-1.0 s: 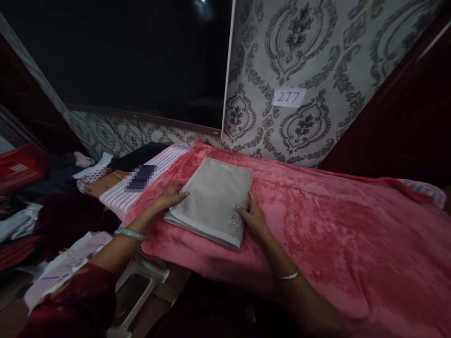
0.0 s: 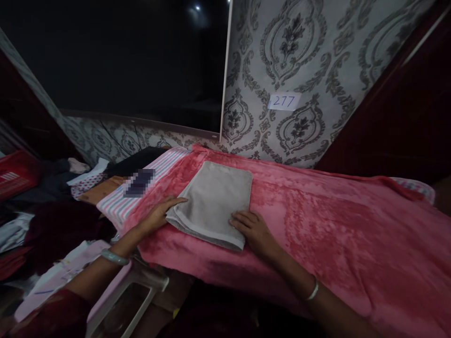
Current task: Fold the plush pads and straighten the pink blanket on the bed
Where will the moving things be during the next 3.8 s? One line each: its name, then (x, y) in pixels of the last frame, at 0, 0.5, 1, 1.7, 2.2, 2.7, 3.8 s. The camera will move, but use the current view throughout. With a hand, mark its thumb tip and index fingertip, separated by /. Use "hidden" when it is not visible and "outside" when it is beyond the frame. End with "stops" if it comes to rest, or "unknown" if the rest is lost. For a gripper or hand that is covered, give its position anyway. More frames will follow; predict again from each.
folded grey plush pad: (215, 202) (249, 162) (256, 209) (257, 206) (254, 205) (250, 209) (247, 214)
left hand: (181, 213)/(186, 205) (193, 127)/(194, 130) (228, 174)/(227, 177) (227, 200)/(221, 200) (229, 191)/(222, 196) (231, 172)/(229, 175) (229, 171)/(228, 175)
right hand: (242, 228)/(226, 222) (316, 145)/(306, 133) (287, 185)/(283, 189) (287, 212)/(286, 217) (288, 209)/(286, 216) (280, 189)/(279, 196) (276, 181)/(277, 187)

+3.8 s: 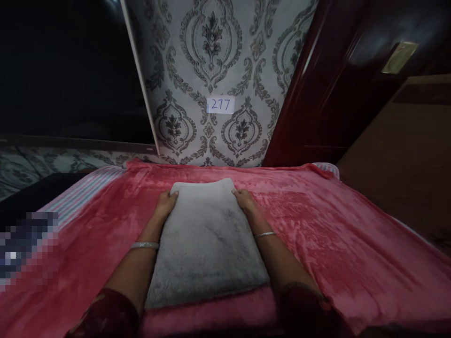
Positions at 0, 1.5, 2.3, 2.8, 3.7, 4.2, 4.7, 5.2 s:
left hand: (177, 192)/(178, 197) (176, 214)/(173, 210) (168, 248)/(162, 229) (173, 257)/(167, 231) (211, 287)/(225, 265) (193, 287)/(213, 267) (163, 292)/(182, 267) (161, 299)/(179, 277)
right hand: (232, 191)/(233, 197) (243, 215)/(246, 222) (250, 239)/(248, 238) (252, 251)/(253, 234) (270, 273)/(260, 253) (247, 291)/(246, 256) (234, 285)/(215, 265) (251, 285)/(235, 265)

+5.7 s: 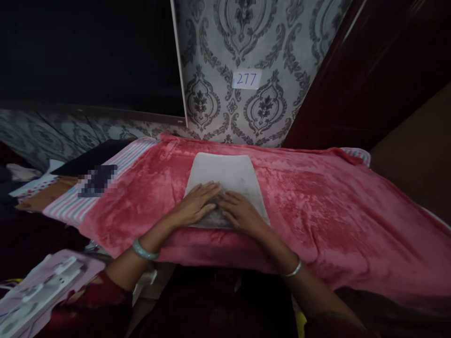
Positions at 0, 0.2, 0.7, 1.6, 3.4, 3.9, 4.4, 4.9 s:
folded grey plush pad: (225, 188) (225, 188) (225, 188) (225, 188) (225, 188) (225, 188) (224, 187) (270, 231)
left hand: (214, 206)/(221, 191) (217, 214)/(222, 197) (227, 182)/(233, 173) (246, 184)/(253, 176) (212, 161)/(214, 155) (194, 182)/(193, 174) unknown
right hand: (223, 213)/(215, 204) (219, 218)/(208, 208) (218, 221)/(205, 212) (229, 218)/(221, 203) (216, 233)/(209, 212) (273, 220)/(277, 207) (242, 211)/(243, 205) (306, 241)/(302, 237)

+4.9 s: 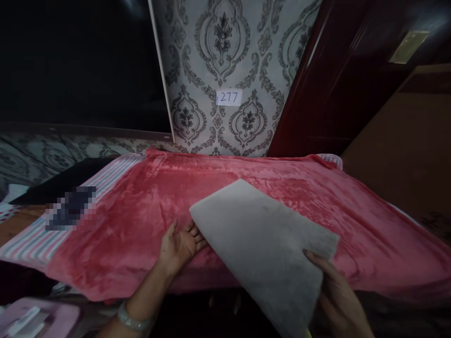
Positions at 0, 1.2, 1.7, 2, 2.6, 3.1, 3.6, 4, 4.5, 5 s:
folded grey plush pad: (266, 246) (250, 205) (226, 214) stops
left hand: (183, 217)/(196, 220) (202, 176)/(201, 171) (190, 204)/(187, 202) (192, 206)/(186, 197) (235, 191)/(233, 179) (227, 193)/(220, 183) (201, 186)/(196, 179) (246, 228)/(244, 211) (194, 225)/(190, 209) (249, 227)/(250, 209)
right hand: (301, 253)/(297, 248) (299, 195)/(292, 194) (269, 208)/(266, 204) (267, 217)/(267, 205) (243, 186)/(242, 177) (240, 192)/(241, 184) (241, 191)/(241, 184) (248, 216)/(243, 203) (247, 216)/(243, 204) (294, 210)/(287, 194)

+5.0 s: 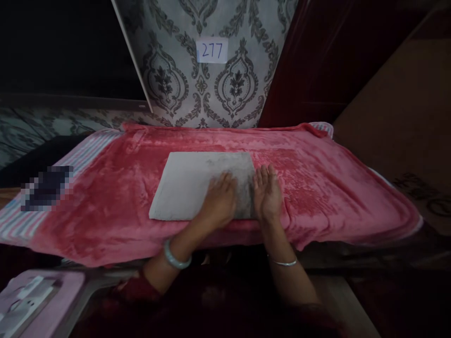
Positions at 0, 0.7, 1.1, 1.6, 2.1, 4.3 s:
left hand: (231, 196)/(233, 180) (198, 202)/(191, 185) (182, 189)/(178, 176) (237, 176)/(239, 164) (191, 165)/(187, 156) (232, 196)/(234, 180)
right hand: (274, 177)/(270, 163) (263, 183)/(262, 170) (271, 170)/(266, 157) (254, 153)/(249, 147) (252, 152)/(245, 148) unknown

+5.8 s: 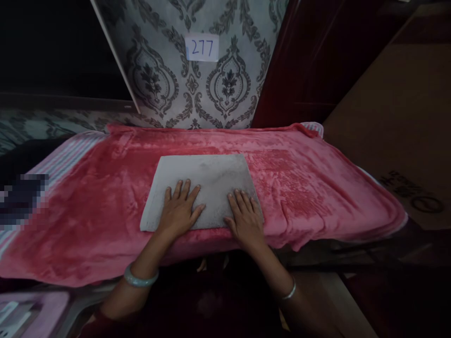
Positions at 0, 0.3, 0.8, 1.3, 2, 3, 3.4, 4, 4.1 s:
left hand: (202, 205)/(199, 186) (201, 204)/(198, 187) (203, 206)/(200, 188) (175, 210)/(170, 193) (201, 170)/(197, 161) (182, 187)/(179, 172) (170, 203)/(167, 187) (155, 209)/(152, 200) (156, 209)/(154, 202)
right hand: (224, 216)/(227, 195) (231, 220)/(230, 201) (224, 186)/(223, 169) (221, 193)/(219, 179) (219, 167)/(221, 161) stops

